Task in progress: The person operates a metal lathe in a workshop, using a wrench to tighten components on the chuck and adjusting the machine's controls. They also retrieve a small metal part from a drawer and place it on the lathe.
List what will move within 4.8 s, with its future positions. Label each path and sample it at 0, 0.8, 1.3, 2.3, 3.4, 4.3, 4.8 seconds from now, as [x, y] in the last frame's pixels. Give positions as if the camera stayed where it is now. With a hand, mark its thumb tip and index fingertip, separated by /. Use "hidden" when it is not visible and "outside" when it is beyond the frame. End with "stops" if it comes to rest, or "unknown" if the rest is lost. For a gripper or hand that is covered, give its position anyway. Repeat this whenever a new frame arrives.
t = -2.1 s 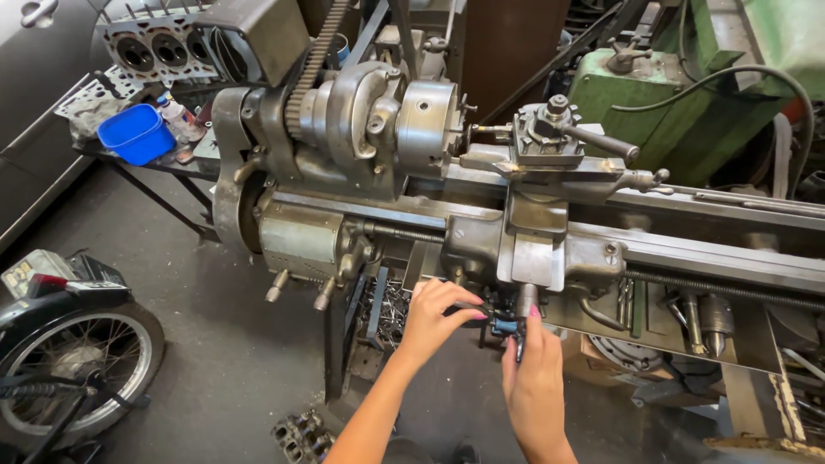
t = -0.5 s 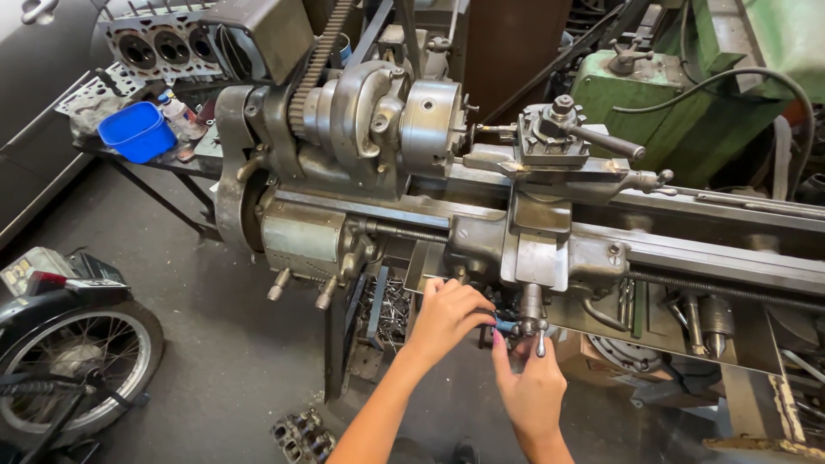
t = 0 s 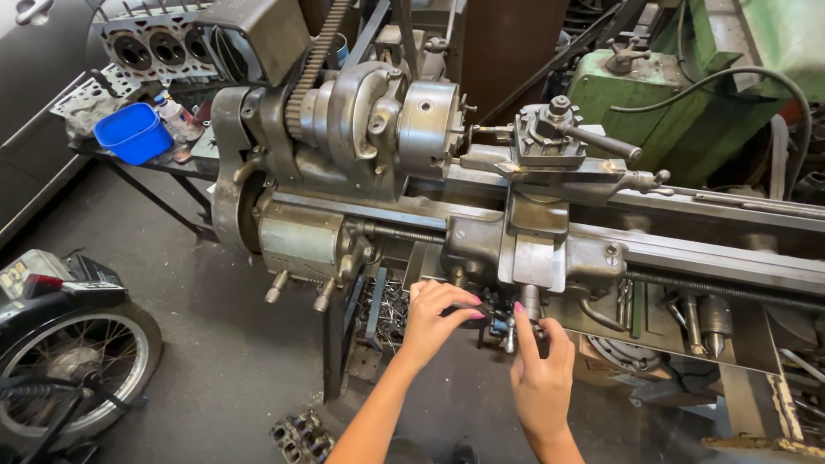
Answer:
left hand: [481, 312]/[478, 308] [482, 311]/[478, 308] [479, 308]/[476, 307] [305, 165]/[299, 148] [236, 68]/[247, 77] [216, 52]/[232, 77] [228, 98]/[247, 134]
right hand: [538, 345]/[519, 311] [544, 336]/[552, 322] [518, 343]/[532, 330] [501, 348]/[532, 378] [186, 30]/[202, 41] [178, 39]/[184, 47] [241, 222]/[248, 190]

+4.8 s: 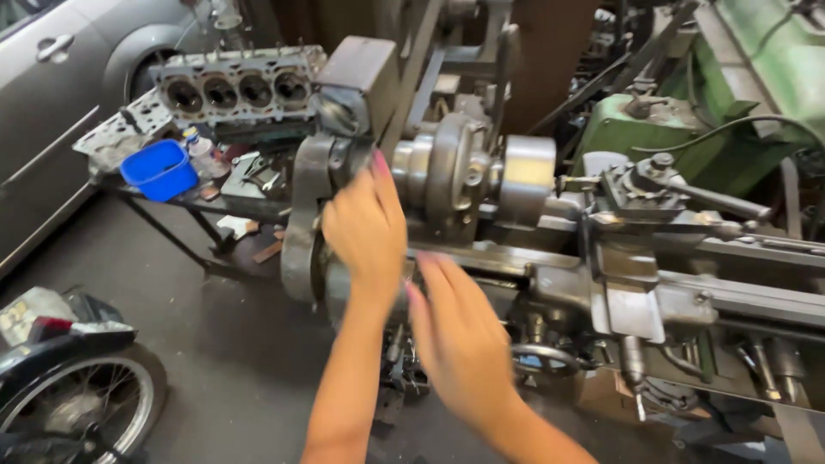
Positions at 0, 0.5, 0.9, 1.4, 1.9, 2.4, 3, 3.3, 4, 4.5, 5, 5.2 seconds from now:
left hand: [379, 164]/[378, 195] [579, 360]/[572, 345] [590, 372]/[567, 354] [593, 376]/[566, 353] [590, 371]/[564, 353] [593, 375]/[563, 353] [592, 377]/[562, 356] [595, 377]/[565, 356] [603, 381]/[577, 362] stops
right hand: [414, 292]/[422, 260] [636, 379]/[656, 393] [638, 375]/[625, 391] [613, 390]/[652, 383] [636, 395]/[664, 375] [640, 400]/[636, 372] [635, 400]/[624, 374] [634, 399]/[625, 375] [636, 406]/[633, 380] [624, 409]/[639, 390] [607, 407]/[656, 380] [614, 409]/[657, 378]

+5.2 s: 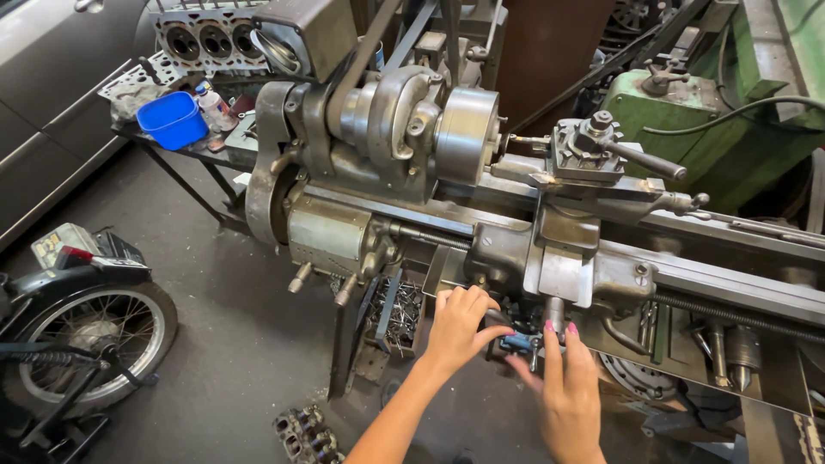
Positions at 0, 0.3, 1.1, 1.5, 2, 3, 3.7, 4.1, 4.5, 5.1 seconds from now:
lathe carriage handwheel: [482, 314] [483, 315] [481, 315] [482, 316] [481, 315] [479, 315] [472, 318] [467, 319] stops
left hand: [513, 332]/[492, 309] [516, 332]/[495, 311] [514, 333]/[493, 312] [504, 326]/[487, 312] [498, 322]/[483, 311] [492, 318]/[478, 307] [488, 323]/[473, 309] [479, 320]/[468, 308] stops
right hand: [513, 356]/[551, 329] [537, 346]/[547, 355] [545, 353]/[511, 361] [544, 363]/[544, 368] [514, 353]/[525, 374] [524, 337]/[565, 378] [533, 344]/[549, 368] stops

